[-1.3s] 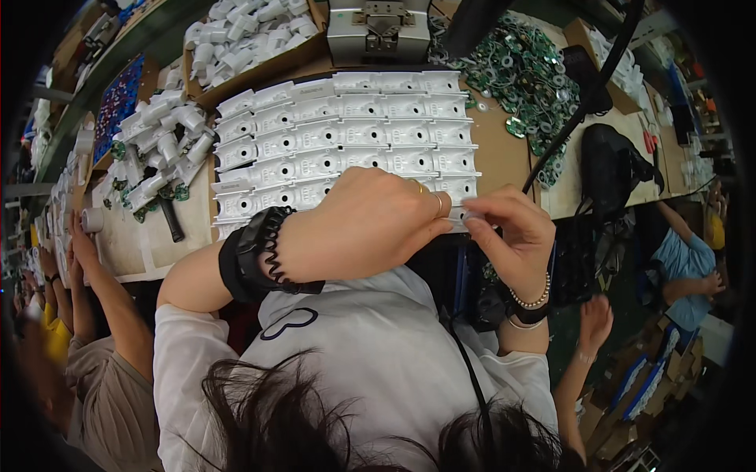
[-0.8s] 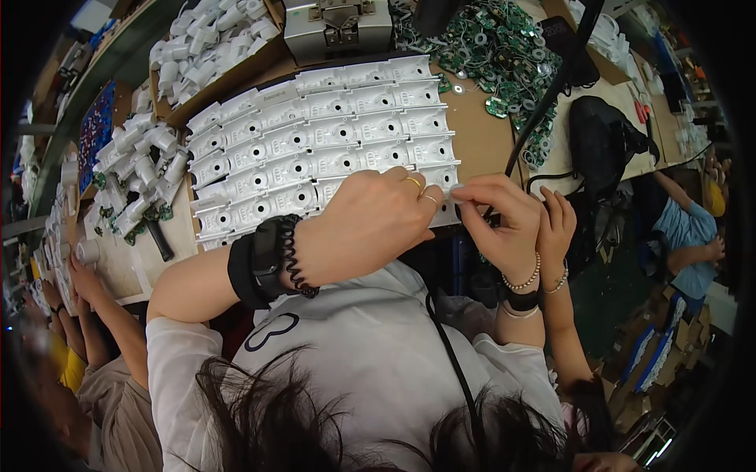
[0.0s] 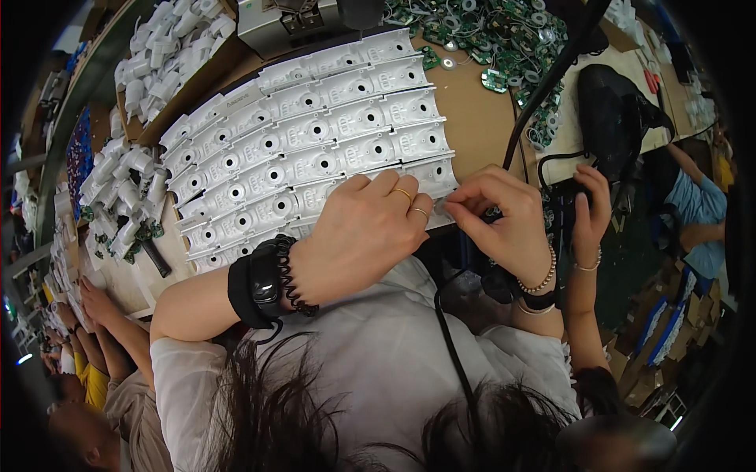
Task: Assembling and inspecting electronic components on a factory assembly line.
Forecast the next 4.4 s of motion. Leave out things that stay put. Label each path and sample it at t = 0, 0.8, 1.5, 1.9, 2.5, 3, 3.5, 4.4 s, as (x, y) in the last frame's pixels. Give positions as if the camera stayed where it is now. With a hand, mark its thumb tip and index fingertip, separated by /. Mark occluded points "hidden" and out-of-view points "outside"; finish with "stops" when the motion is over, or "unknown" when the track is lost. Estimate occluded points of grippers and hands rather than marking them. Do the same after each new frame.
white plastic half-shell housing: (437, 212) (430, 211) (433, 206) (432, 207) (428, 220) (425, 220) (420, 218) (431, 216)
left hand: (409, 236)/(411, 210) (402, 238)/(417, 200) (407, 226)/(424, 205) (406, 229)/(414, 206) (402, 241)/(420, 220) (403, 241)/(416, 226) (400, 242)/(426, 229) (411, 236)/(438, 223)
right hand: (456, 207)/(461, 200) (440, 207)/(445, 203) (465, 216)/(440, 200) (475, 226)/(441, 204) (444, 226)/(451, 215) (438, 224)/(453, 216) (441, 226)/(455, 218) (448, 208)/(431, 196)

